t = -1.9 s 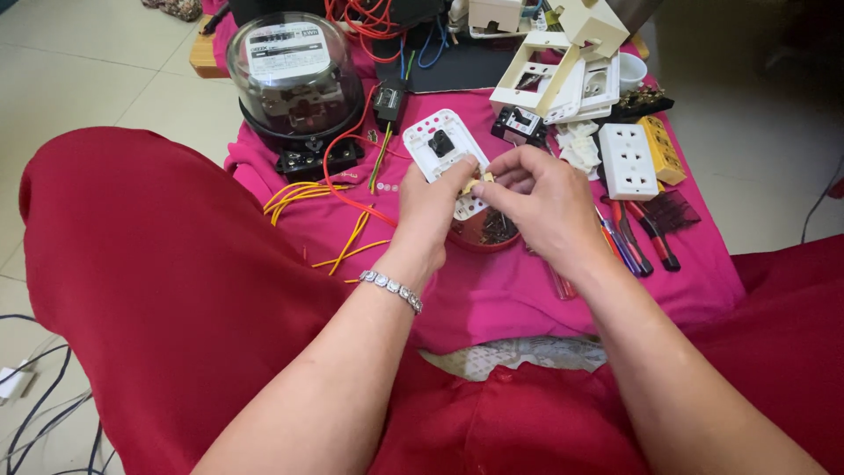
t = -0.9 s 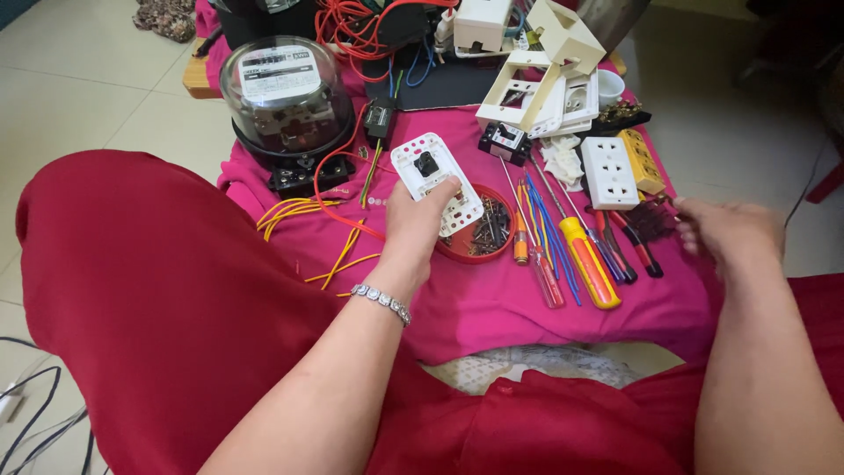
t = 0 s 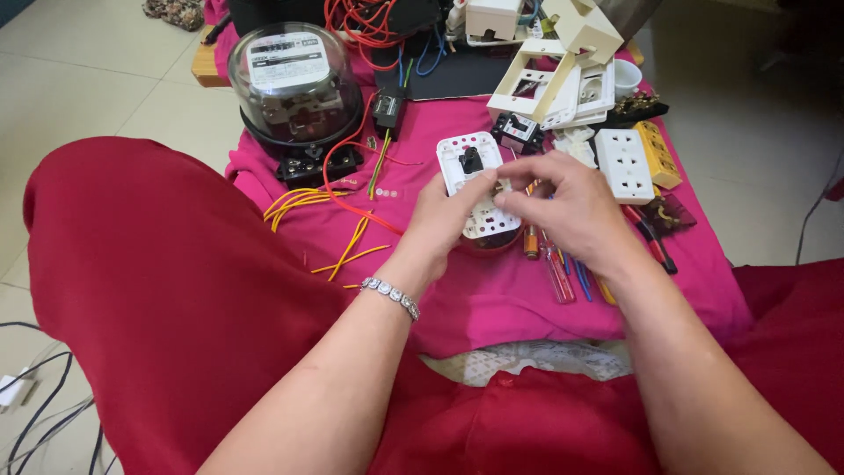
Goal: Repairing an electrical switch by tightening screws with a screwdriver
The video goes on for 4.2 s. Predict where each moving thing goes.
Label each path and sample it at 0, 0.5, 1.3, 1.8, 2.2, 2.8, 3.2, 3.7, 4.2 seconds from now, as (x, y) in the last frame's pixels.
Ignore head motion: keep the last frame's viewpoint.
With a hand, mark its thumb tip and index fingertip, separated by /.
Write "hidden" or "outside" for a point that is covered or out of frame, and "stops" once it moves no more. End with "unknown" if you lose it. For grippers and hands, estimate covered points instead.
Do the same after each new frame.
white switch and socket plate: (477, 182) (479, 185) (475, 186) (492, 179) (521, 188) (514, 141) (603, 90) (618, 83) (602, 75)
small brass contact piece: (500, 189) (478, 195) (692, 187) hidden hidden hidden hidden hidden hidden
left hand: (494, 170)/(480, 176) (473, 156)/(478, 180) (456, 166)/(473, 183) (463, 167)/(483, 174) (504, 188)/(506, 191) (481, 174)/(475, 157) (467, 165)/(472, 147) (454, 145)/(461, 128) (448, 143)/(454, 127)
right hand: (501, 201)/(503, 171) (499, 203)/(490, 187) (701, 198)/(714, 214) (629, 147)/(629, 152) (532, 186)/(532, 177) (551, 161)/(550, 157) (631, 101)/(627, 106) (629, 92)/(628, 100) (618, 93)/(635, 85)

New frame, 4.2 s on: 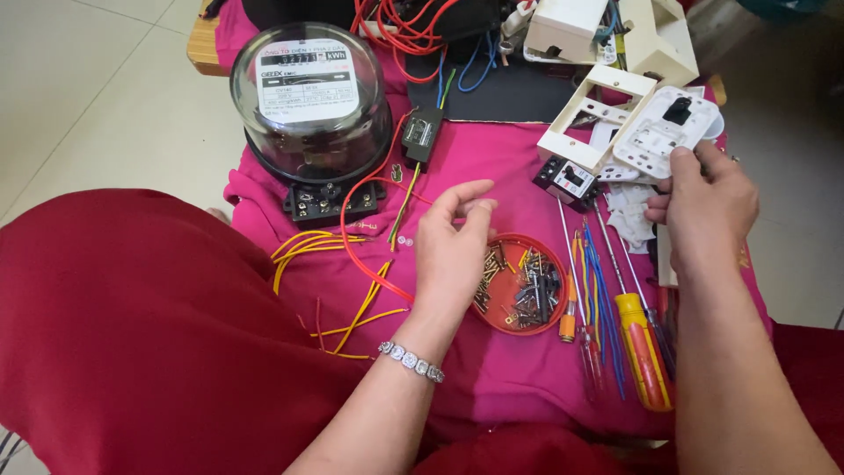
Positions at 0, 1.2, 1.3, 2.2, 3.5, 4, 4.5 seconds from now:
white switch and socket plate: (666, 131) (645, 176) stops
cream switch box with faceplate: (566, 29) (565, 36) (556, 45) (486, 294) (420, 281) (423, 280) (429, 284)
small orange tester screwdriver: (568, 311) (568, 311) (568, 311) (568, 311) (568, 311) (568, 311) (573, 366)
left hand: (485, 211)/(492, 188) (468, 206)/(477, 185) (467, 206)/(475, 185) (465, 274)/(439, 230) (427, 273)/(382, 252) (433, 270)/(388, 249) (443, 271)/(387, 249)
right hand: (683, 155)/(702, 143) (588, 52)/(588, 86) (588, 60)/(587, 90) (559, 267)/(513, 283) (586, 317)/(582, 308) (590, 329)/(583, 319) (567, 326)/(572, 316)

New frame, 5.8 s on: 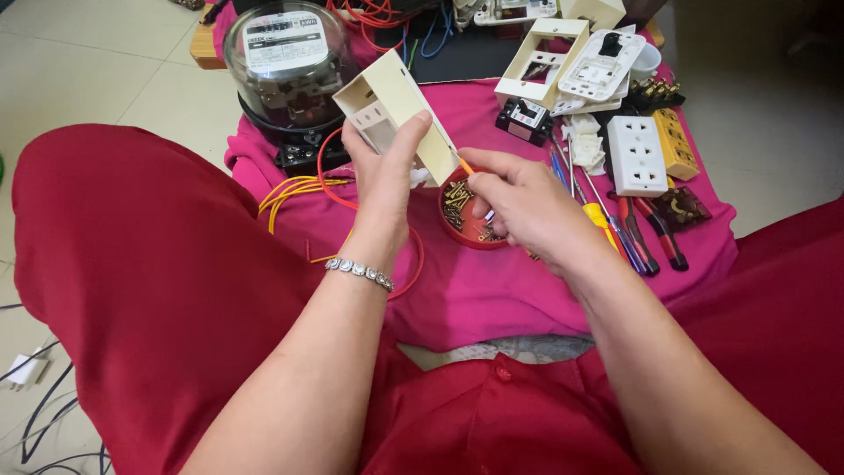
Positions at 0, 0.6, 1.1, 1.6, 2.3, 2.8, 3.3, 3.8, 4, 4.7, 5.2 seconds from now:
cream switch box with faceplate: (394, 119) (412, 119) (413, 120) (420, 119) (435, 126) (449, 122) (461, 116) (429, 124) (423, 119) (413, 116) (410, 110)
white rectangular cover frame: hidden hidden hidden hidden hidden hidden hidden hidden (447, 101) (501, 96) (476, 64)
small orange tester screwdriver: (471, 173) (474, 176) (476, 171) (483, 171) (530, 183) (518, 190) (522, 198) (538, 192) (535, 189) (543, 166) (501, 70)
left hand: (431, 111)/(358, 111) (463, 136)/(373, 98) (460, 133)/(373, 102) (468, 130)/(390, 92) (474, 144)/(402, 91) (486, 150)/(413, 85) (480, 166)/(418, 91) (456, 146)/(388, 97) (446, 103)/(396, 112) (422, 89)/(389, 115) (411, 100)/(405, 103)
right hand: (475, 180)/(466, 158) (476, 193)/(476, 159) (478, 191)/(472, 153) (486, 191)/(474, 162) (513, 138)/(504, 120) (507, 141)/(501, 113) (516, 146)/(496, 109) (513, 138)/(498, 120) (495, 151)/(500, 146) (534, 114)/(535, 121) (505, 80)/(497, 81)

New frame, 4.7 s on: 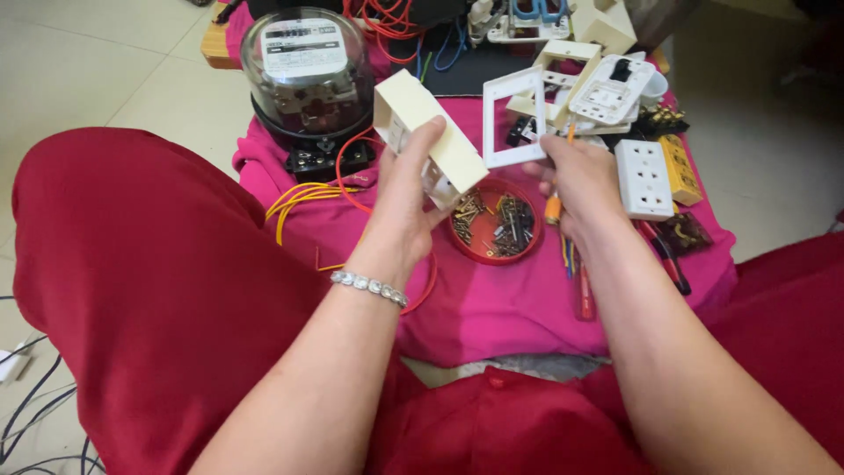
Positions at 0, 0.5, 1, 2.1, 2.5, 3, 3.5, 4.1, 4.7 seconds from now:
cream switch box with faceplate: (430, 137) (428, 132) (420, 132) (436, 145) (428, 149) (425, 142) (438, 141) (446, 140) (448, 139)
white rectangular cover frame: (514, 119) (490, 85) stops
small orange tester screwdriver: (558, 191) (525, 97) (497, 123) (562, 223) stops
long red-handled screwdriver: (584, 290) (584, 290) (584, 290) (584, 290) (584, 290) (606, 263) (678, 233) (667, 288) (658, 294)
left hand: (443, 115)/(405, 134) (433, 124)/(422, 123) (424, 123)/(412, 125) (429, 114)/(433, 128) (437, 120)/(409, 118) (453, 148)/(399, 114) (445, 164)/(412, 99) (446, 155)/(419, 106) (456, 163)/(422, 110)
right hand: (546, 138)/(547, 144) (518, 102)/(510, 102) (483, 136)/(487, 125) (575, 224)/(571, 198) (580, 226)/(578, 214) (574, 270)/(587, 250) (653, 226)/(641, 218) (550, 272)/(535, 238) (554, 260)/(526, 237)

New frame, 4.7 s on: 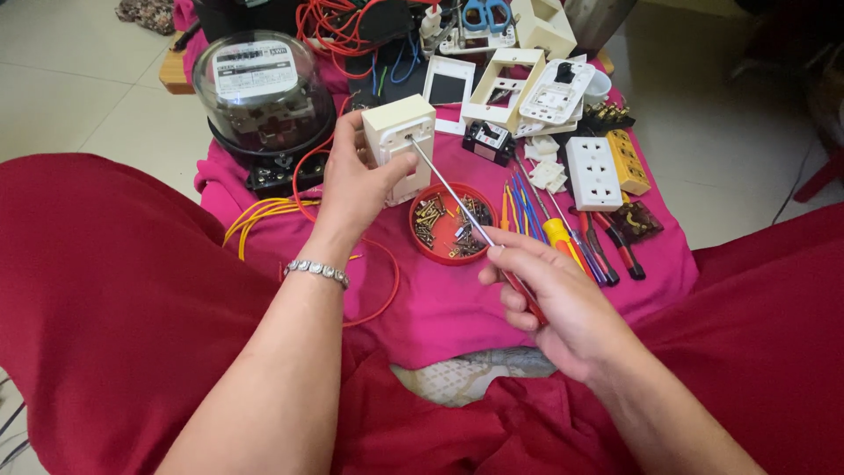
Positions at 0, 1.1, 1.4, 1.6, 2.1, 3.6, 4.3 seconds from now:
long red-handled screwdriver: (487, 240) (479, 237) (489, 250) (486, 245) (487, 248) (475, 260) (481, 261)
left hand: (408, 165)/(374, 116) (408, 174)/(396, 131) (406, 171)/(397, 126) (408, 169)/(397, 127) (407, 169)/(396, 130) (424, 174)/(401, 133) (425, 177)/(403, 137)
right hand: (499, 250)/(476, 231) (488, 273)/(489, 233) (507, 253)/(470, 234) (490, 269)/(478, 234) (487, 280)/(484, 235) (472, 243)/(451, 253) (462, 239)/(459, 243)

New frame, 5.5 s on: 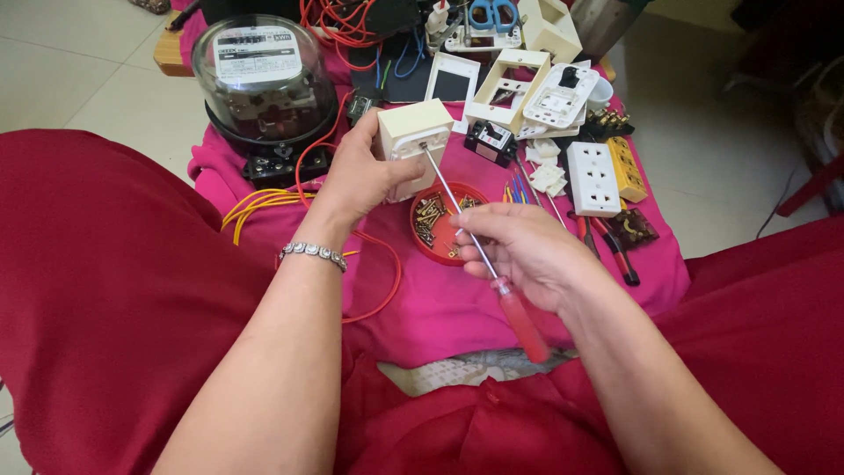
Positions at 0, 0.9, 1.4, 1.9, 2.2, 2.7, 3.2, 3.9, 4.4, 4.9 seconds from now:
long red-handled screwdriver: (488, 264) (494, 262) (503, 259) (501, 257) (497, 258) (503, 252) (500, 267) (452, 197) (447, 188) (447, 188)
left hand: (433, 173)/(409, 134) (434, 176)/(412, 133) (428, 171)/(414, 134) (428, 173)/(416, 136) (428, 174)/(416, 135) (430, 174)/(417, 138) (433, 178)/(419, 142) (420, 188)/(401, 152) (425, 187)/(398, 160) (431, 188)/(403, 165)
right hand: (461, 217)/(457, 221) (455, 206)/(456, 207) (461, 204)/(464, 200) (457, 207)/(462, 204) (451, 204)/(455, 203) (455, 177)/(449, 193) (451, 184)/(444, 191) (450, 193)/(447, 196) (450, 190)/(443, 200) (453, 191)/(447, 194)

